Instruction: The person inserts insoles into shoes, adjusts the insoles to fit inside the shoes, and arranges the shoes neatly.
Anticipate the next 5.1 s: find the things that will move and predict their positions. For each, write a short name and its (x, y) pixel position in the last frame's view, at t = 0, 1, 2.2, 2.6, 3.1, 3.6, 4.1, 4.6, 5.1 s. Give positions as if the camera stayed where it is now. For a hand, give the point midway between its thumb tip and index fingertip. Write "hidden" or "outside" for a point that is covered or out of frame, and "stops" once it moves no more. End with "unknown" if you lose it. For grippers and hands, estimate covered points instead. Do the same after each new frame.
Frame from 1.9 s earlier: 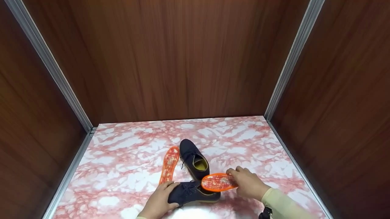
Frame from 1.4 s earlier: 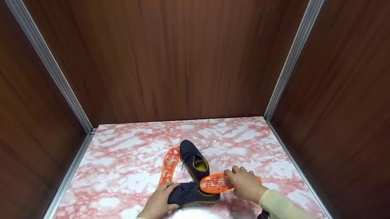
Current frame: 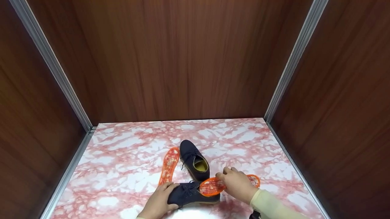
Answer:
orange patterned insole: (229, 184) (227, 182) (222, 185) (221, 185) (218, 185) (217, 186) (217, 185) stops

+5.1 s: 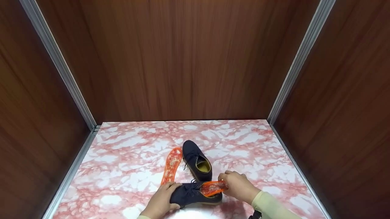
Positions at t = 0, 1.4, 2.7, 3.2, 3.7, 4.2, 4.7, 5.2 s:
right hand: (225, 187) (228, 185) (228, 185) (232, 188) stops

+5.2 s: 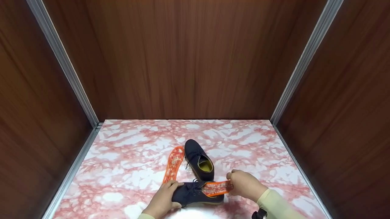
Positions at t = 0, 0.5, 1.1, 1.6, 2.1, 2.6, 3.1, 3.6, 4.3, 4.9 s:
right hand: (233, 187) (233, 185) (228, 186) (226, 187) (228, 188) (227, 187) (226, 187) (224, 188) (226, 189) (227, 186)

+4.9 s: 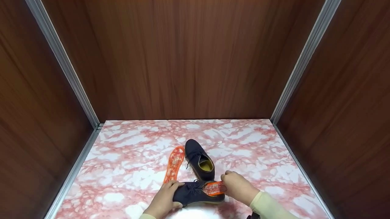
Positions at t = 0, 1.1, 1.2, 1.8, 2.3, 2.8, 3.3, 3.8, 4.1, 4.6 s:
right hand: (228, 185) (224, 186) (223, 186) (219, 188) (215, 187) (214, 187) (214, 185) (212, 189) (213, 190) (209, 189)

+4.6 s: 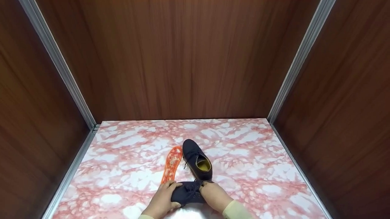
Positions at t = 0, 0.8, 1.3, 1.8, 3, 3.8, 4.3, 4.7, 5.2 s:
left hand: (185, 192) (185, 193) (185, 192) (185, 192) (185, 192) (185, 192) (185, 192) (185, 192) (175, 192)

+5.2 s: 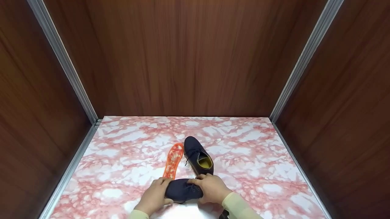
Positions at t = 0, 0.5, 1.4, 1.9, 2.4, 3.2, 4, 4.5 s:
navy lace-up shoe: (193, 190) (191, 190) (191, 184) (194, 177) (194, 176) (195, 172) (200, 166) (206, 161)
left hand: (176, 189) (163, 196) stops
right hand: (196, 190) (196, 189) (198, 182) (199, 176) (198, 175) (198, 170) (203, 165) (211, 159)

